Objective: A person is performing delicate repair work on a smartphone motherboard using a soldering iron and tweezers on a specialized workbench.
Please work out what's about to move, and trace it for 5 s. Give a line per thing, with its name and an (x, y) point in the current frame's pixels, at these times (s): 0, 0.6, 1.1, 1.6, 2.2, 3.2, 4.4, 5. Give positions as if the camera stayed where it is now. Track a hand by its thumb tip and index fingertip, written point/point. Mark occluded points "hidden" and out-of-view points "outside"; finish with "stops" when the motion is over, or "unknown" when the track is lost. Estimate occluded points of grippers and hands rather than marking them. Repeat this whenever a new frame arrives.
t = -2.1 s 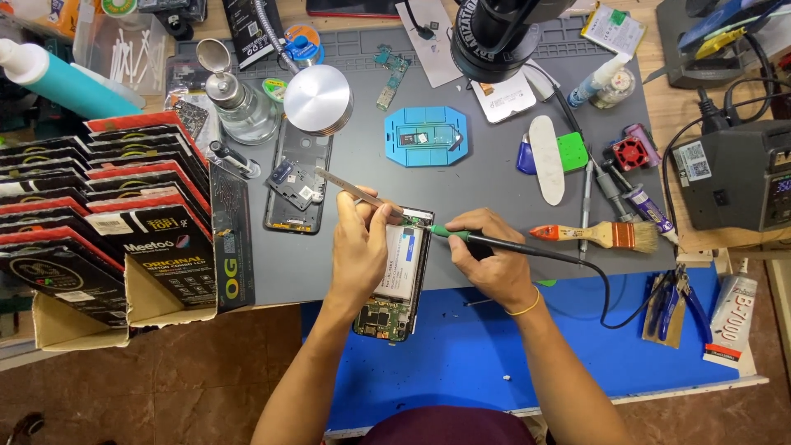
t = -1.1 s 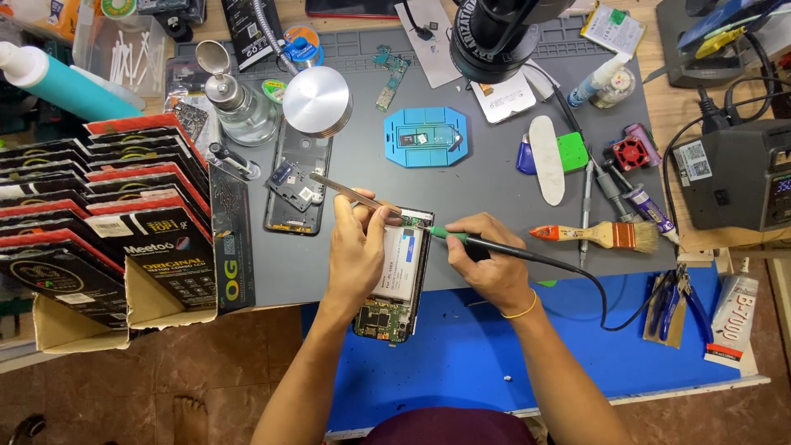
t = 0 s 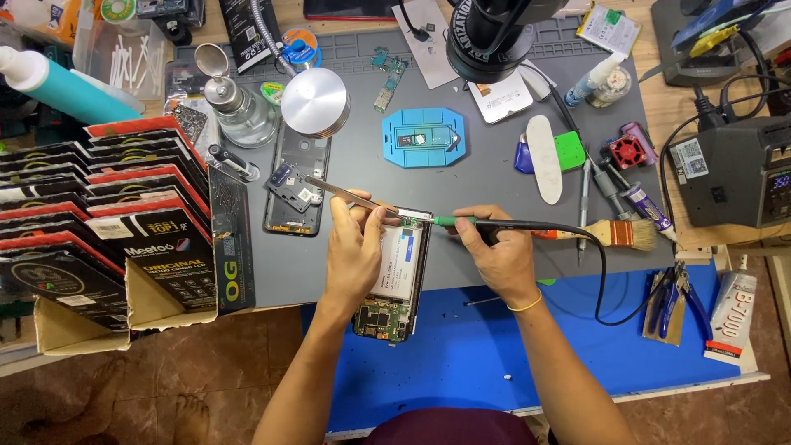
green and black soldering iron: (481, 224) (484, 224) (434, 223) (420, 223) (453, 225) (493, 241) outside hidden
metal tweezers: (353, 198) (355, 199) (343, 205) (349, 204) (352, 203) (335, 214) (399, 266) (490, 233)
left hand: (380, 210)/(370, 197) (382, 211)/(372, 198) (361, 211)/(352, 200) (363, 209)/(355, 198) (378, 211)/(364, 199) (375, 221)/(358, 208) (414, 275)/(412, 253) (390, 230)/(394, 204)
right hand: (462, 217)/(457, 216) (469, 220)/(464, 216) (416, 227)/(409, 213) (410, 220)/(403, 216) (436, 224)/(430, 218) (480, 233)/(468, 213) outside (460, 232)/(457, 225)

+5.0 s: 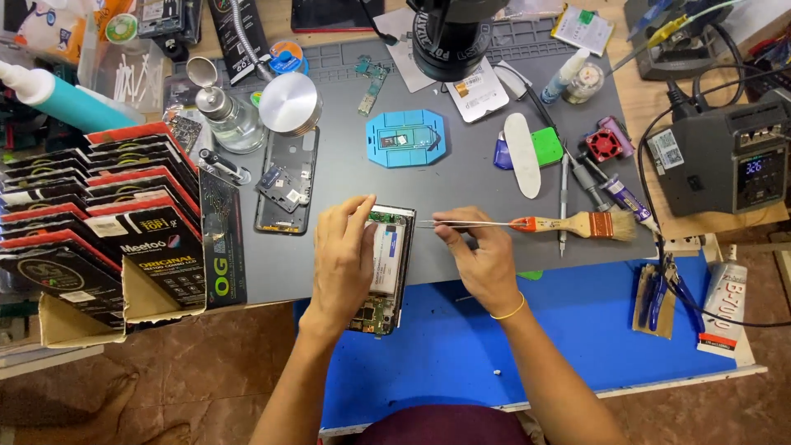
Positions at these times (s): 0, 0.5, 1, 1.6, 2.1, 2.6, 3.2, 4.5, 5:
metal tweezers: (467, 224) (462, 203) (454, 205) (454, 204) (461, 208) (450, 238) (441, 236) (447, 228) (458, 228)
left hand: (371, 224)/(373, 198) (382, 216)/(382, 214) stops
right hand: (438, 224)/(435, 217) (417, 208)/(426, 209) (409, 205)/(421, 209) (412, 205)/(421, 208) (418, 208)/(426, 211) (407, 228)/(412, 221) (406, 226)/(409, 223) (409, 223)/(413, 221) (418, 220)/(421, 220)

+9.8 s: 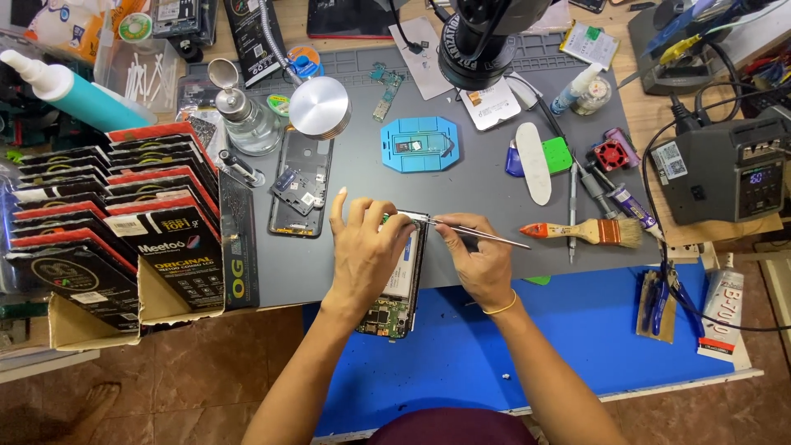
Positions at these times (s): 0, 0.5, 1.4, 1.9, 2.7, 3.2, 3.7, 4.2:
left hand: (411, 223)/(405, 221) (412, 221)/(405, 220) (410, 220)/(409, 219) (408, 222)/(409, 220) (405, 217)/(406, 220) (393, 219)/(400, 217) (402, 232)/(404, 222) (401, 234)/(404, 222)

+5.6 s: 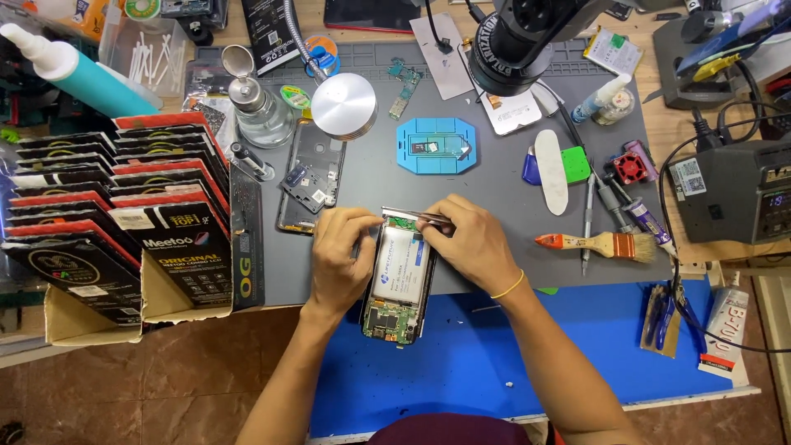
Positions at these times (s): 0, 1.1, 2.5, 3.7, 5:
metal tweezers: (423, 216) (426, 205) (426, 208) (425, 209) (435, 197)
left hand: (364, 229)/(382, 225) (402, 250)/(411, 231) (405, 252)/(415, 230) (407, 257)/(419, 232) (412, 261)/(418, 231)
right hand: (421, 227)/(427, 224) (430, 221)/(430, 223) (425, 225)/(432, 223) (426, 222)/(433, 224) (433, 209)/(433, 212)

